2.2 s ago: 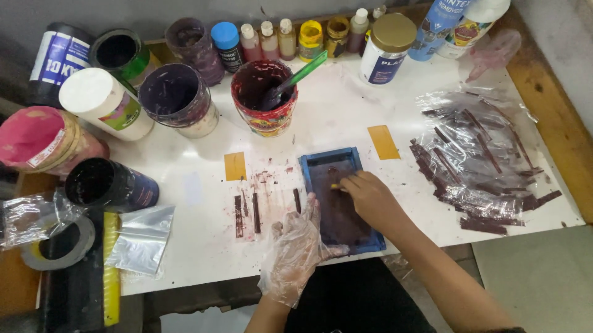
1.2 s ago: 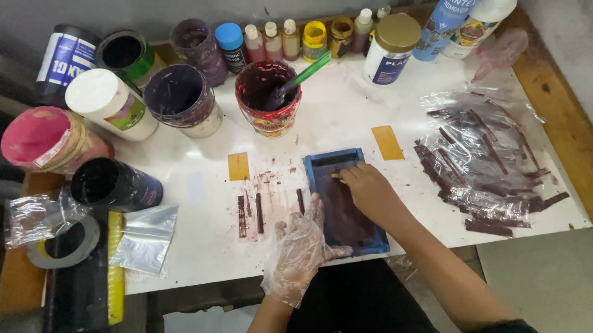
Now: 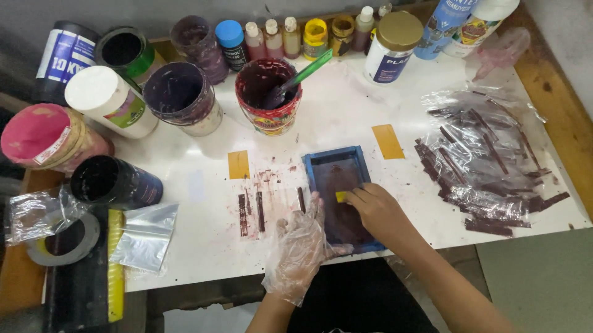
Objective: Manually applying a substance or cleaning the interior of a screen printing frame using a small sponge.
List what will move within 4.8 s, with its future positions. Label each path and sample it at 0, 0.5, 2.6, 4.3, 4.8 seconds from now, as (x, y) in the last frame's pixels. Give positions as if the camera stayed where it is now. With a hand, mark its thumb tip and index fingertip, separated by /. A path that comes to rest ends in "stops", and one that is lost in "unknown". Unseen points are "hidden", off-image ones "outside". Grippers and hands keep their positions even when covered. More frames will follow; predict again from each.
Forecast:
small yellow sponge squeegee: (344, 197) (346, 212) (345, 205) (345, 231) (343, 184)
left hand: (351, 253)/(317, 197) (348, 254)/(317, 198) (329, 230)/(319, 198) (311, 219)/(315, 193) (334, 227)/(318, 191)
right hand: (361, 204)/(345, 198) (363, 213)/(350, 208) (364, 207)/(347, 202) (360, 231)/(347, 230) (353, 185)/(348, 181)

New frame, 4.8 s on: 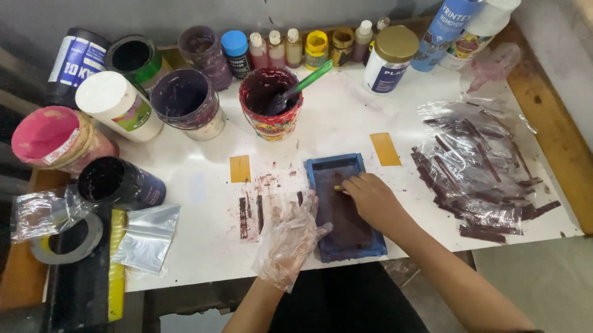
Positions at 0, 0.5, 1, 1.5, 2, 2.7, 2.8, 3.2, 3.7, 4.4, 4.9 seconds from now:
small yellow sponge squeegee: (341, 189) (347, 219) (343, 195) (347, 219) (343, 177) (342, 210) (344, 224) (339, 194) (348, 210) (350, 207) (354, 239)
right hand: (351, 190)/(346, 186) (358, 223)/(349, 218) (350, 197)/(346, 193) (355, 224)/(347, 217) (350, 180)/(348, 178) (349, 213)/(345, 210) (350, 224)/(346, 220) (343, 199)/(343, 194) (353, 215)/(350, 208) (358, 210)/(353, 205) (364, 244)/(360, 237)

